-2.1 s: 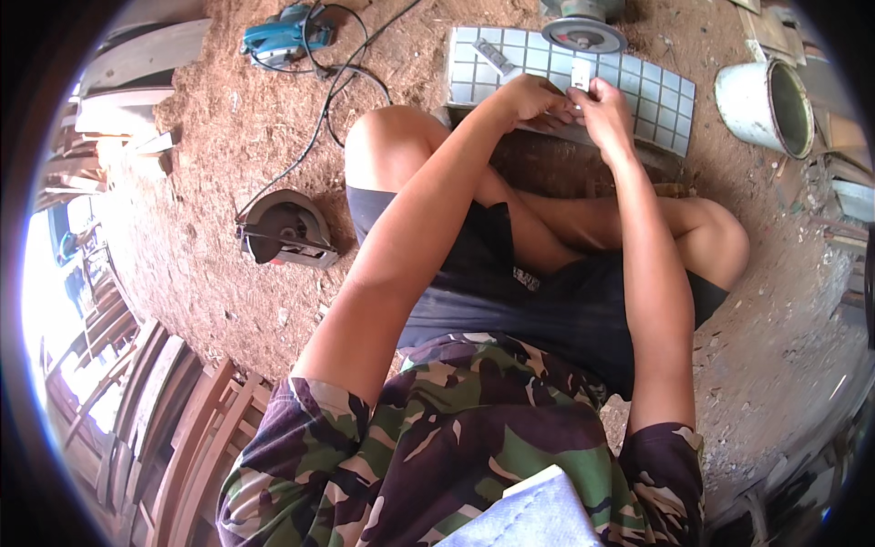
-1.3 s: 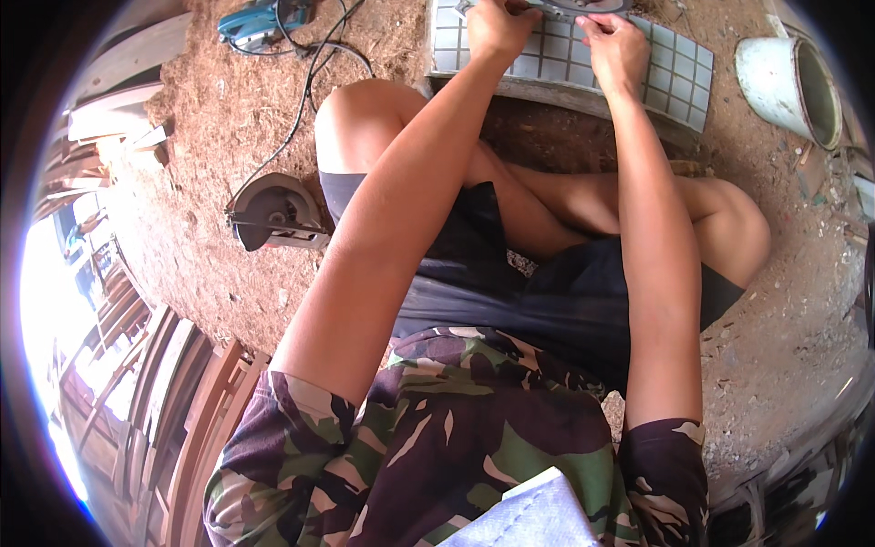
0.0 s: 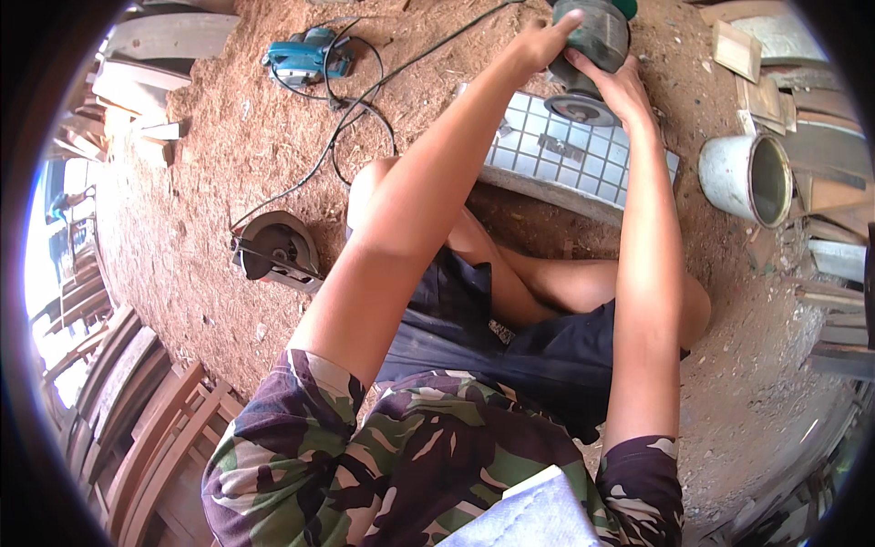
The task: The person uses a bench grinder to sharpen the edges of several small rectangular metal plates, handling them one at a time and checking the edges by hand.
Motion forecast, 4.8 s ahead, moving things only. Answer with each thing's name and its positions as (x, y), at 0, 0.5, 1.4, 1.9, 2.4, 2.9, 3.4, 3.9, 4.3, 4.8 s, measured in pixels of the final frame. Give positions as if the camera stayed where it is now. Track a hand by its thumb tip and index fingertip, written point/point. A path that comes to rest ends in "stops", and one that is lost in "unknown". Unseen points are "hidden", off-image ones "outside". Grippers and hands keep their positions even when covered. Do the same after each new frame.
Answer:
green bench grinder: (591, 48) (581, 42) (574, 65) (587, 81) (581, 73) (599, 59) (582, 64) (586, 68) (577, 69) (591, 76)
left hand: (580, 18)/(549, 27) (623, 40)/(567, 22) (599, 39)/(551, 22) (608, 41)/(563, 23) (597, 34)/(564, 22) (608, 10)/(559, 10) outside (602, 7)/outside outside (595, 14)/(568, 2)
right hand: (569, 58)/(620, 54) (588, 64)/(622, 40) (560, 63)/(628, 38) (575, 74)/(630, 33) (565, 67)/(624, 32) (586, 47)/(629, 9) (591, 18)/(618, 6) (586, 42)/(627, 37) (586, 35)/(611, 20) (596, 40)/(624, 32)

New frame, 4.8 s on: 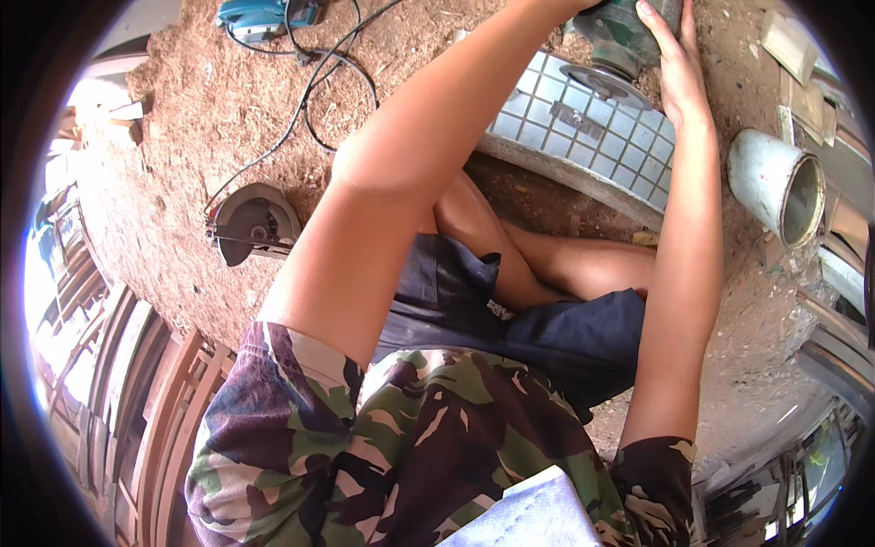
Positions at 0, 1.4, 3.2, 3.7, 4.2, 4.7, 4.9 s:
green bench grinder: (626, 33) outside outside outside outside (594, 9) (613, 14)
left hand: outside (489, 59)/(464, 47) outside outside outside outside outside
right hand: outside (658, 147)/(684, 156) outside outside outside outside (654, 5)/(657, 25)

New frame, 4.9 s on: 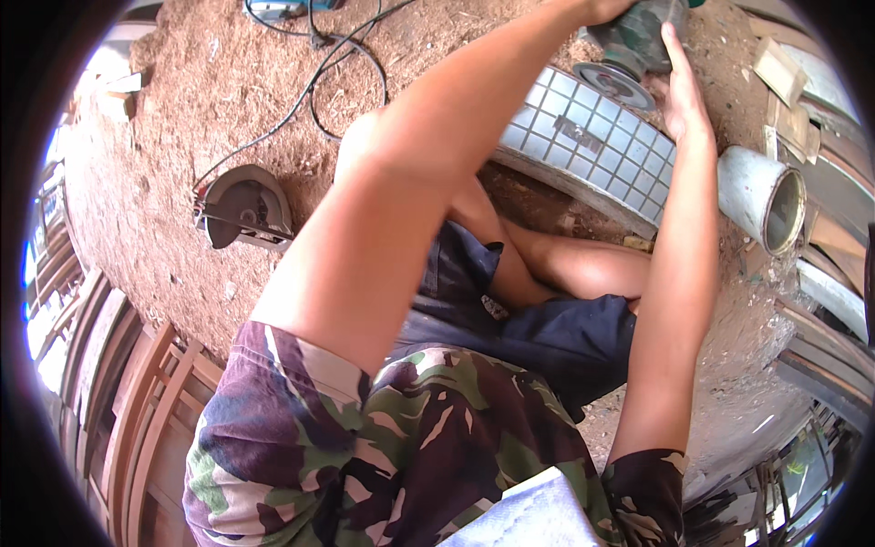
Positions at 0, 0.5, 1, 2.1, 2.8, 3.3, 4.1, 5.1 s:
small rectangular metal plate: (578, 135) (578, 135) (578, 135) (589, 105) (584, 91) (583, 90) (581, 108) (619, 152)
green bench grinder: (638, 37) (647, 115) stops
left hand: outside (477, 77)/(436, 23) (479, 69)/(447, 32) (566, 93)/(557, 76) (566, 76)/(557, 66) (566, 81)/(553, 72) (545, 61)/(557, 41) (523, 6)/outside
right hand: (665, 33)/(662, 50) (647, 166)/(666, 167) (654, 158)/(669, 158) (600, 106)/(613, 107) (594, 94)/(605, 98) (592, 96)/(601, 100) (658, 118)/(658, 103) (595, 136)/(604, 128)

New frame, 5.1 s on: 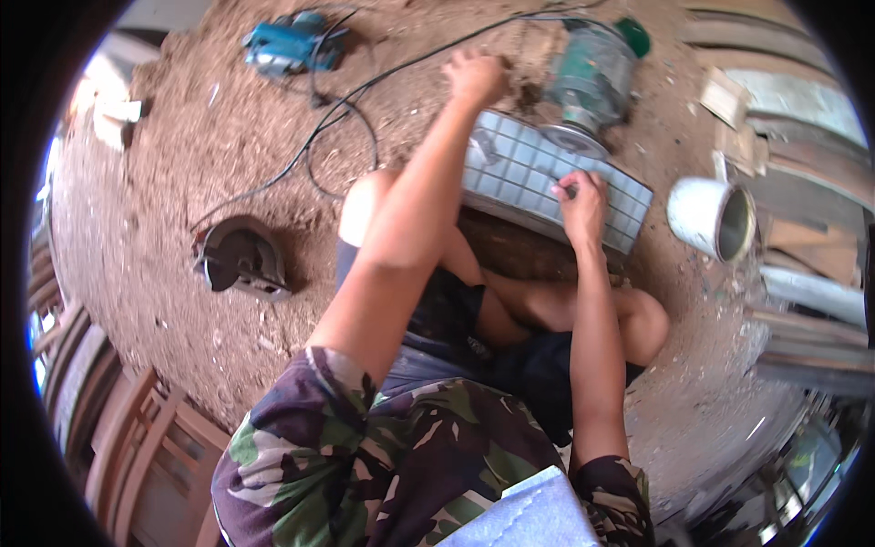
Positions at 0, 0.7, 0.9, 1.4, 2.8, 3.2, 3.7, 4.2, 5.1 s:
small rectangular metal plate: (569, 190) (699, 202) (726, 207) (659, 129) (515, 133) (515, 132) (515, 131) (519, 132) (528, 138)
left hand: (475, 69)/(473, 61) (467, 117)/(459, 104) (466, 110)/(456, 98) (468, 118)/(459, 110) (499, 130)/(489, 127) (495, 128)/(486, 128) (495, 127)/(487, 127) (502, 127)/(492, 125) (512, 130)/(503, 129)
right hand: (545, 179)/(553, 171) (711, 198)/(714, 194) (728, 194)/(724, 193) (664, 139)/(656, 135) (535, 140)/(537, 140) (536, 140)/(537, 139) (538, 140)/(539, 139) (542, 142)/(543, 141) (551, 145)/(552, 145)

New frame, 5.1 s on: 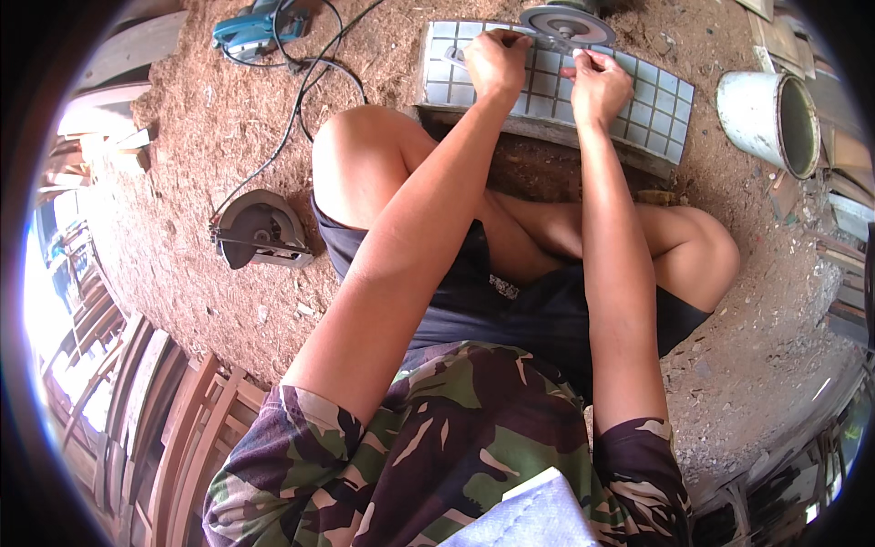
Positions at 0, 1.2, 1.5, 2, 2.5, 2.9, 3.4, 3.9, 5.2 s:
small rectangular metal plate: (552, 48) (578, 52) (598, 53) (650, 183) outside outside (551, 412) (542, 80) (533, 41)
left hand: (528, 39)/(519, 41) (554, 44)/(544, 45) (573, 49)/(563, 49) (622, 98)/(662, 64) outside outside (528, 405)/(590, 340) (509, 72)/(502, 74) (509, 42)/(497, 39)
right hand: (579, 50)/(580, 52) (604, 57)/(604, 59) (625, 64)/(625, 65) (624, 272)/(652, 299) outside outside (549, 427)/(553, 451) (563, 82)/(568, 83) (563, 48)/(568, 45)

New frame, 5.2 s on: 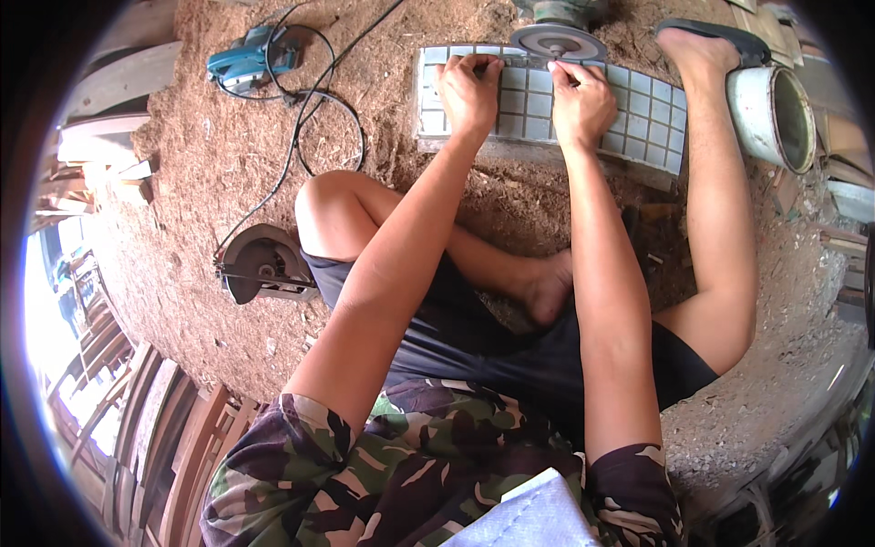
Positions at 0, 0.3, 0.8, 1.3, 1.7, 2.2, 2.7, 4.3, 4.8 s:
small rectangular metal plate: (525, 62) (528, 61) (532, 60) (539, 59) (548, 61) (552, 62) (556, 62) (578, 66) (561, 69)
left hand: (501, 63)/(490, 62) (502, 62)/(491, 61) (507, 60)/(499, 63) (513, 57)/(502, 57) (522, 58)/(512, 59) (527, 59)/(517, 60) (531, 61)/(521, 62) (552, 67)/(544, 70) (535, 68)/(527, 67)
right hand: (555, 66)/(560, 63) (557, 66)/(562, 63) (561, 64)/(566, 65) (567, 64)/(573, 66) (573, 65)/(581, 67) (577, 66)/(583, 69) (585, 66)/(592, 70) (606, 74)/(611, 76) (587, 77)/(592, 76)

